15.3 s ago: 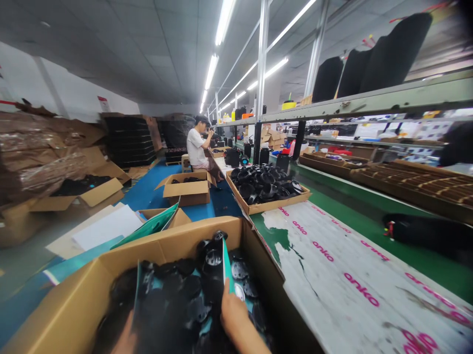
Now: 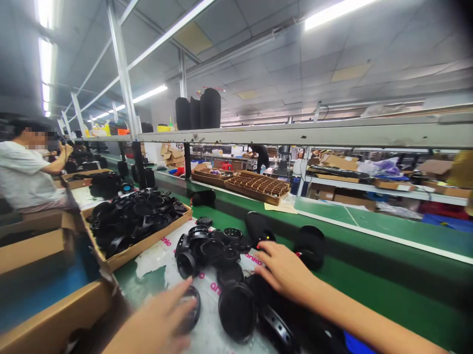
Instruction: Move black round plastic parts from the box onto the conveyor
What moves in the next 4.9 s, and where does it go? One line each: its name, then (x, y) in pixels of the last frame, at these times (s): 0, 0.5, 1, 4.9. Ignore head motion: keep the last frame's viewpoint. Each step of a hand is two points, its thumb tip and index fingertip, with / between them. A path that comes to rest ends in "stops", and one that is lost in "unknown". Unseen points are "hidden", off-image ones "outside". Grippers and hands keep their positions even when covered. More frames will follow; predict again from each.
batch of black round plastic parts: (225, 275) (233, 268) (232, 273) (235, 279)
left hand: (189, 308)/(201, 281) (214, 220)/(210, 216) (210, 219)/(203, 219) (155, 263)/(148, 258)
right hand: (256, 270)/(254, 262) (260, 255)/(262, 248) (258, 250)/(260, 244) (164, 262)/(174, 250)

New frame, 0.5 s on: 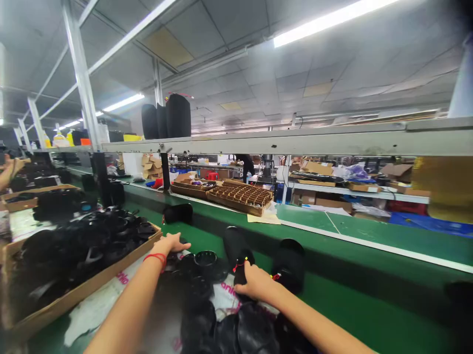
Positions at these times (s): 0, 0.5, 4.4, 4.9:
batch of black round plastic parts: (211, 300) (209, 308) (212, 316) (212, 316)
left hand: (187, 242)/(183, 237) (183, 242)/(176, 242) (94, 318)/(88, 310) outside
right hand: (238, 285)/(241, 274) (234, 282)/(237, 271) (102, 319)/(122, 296) outside

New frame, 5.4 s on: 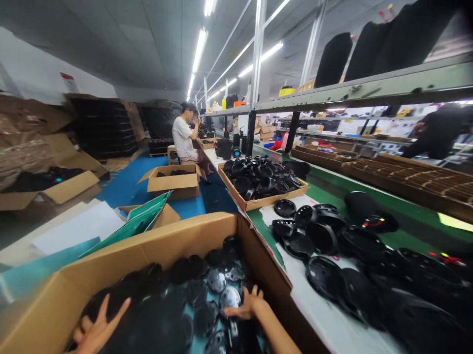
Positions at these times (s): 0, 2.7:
handful of black round plastic parts: (170, 320) outside
left hand: (122, 300)/(105, 299) (408, 271)/(367, 247)
right hand: (238, 306)/(243, 292) outside

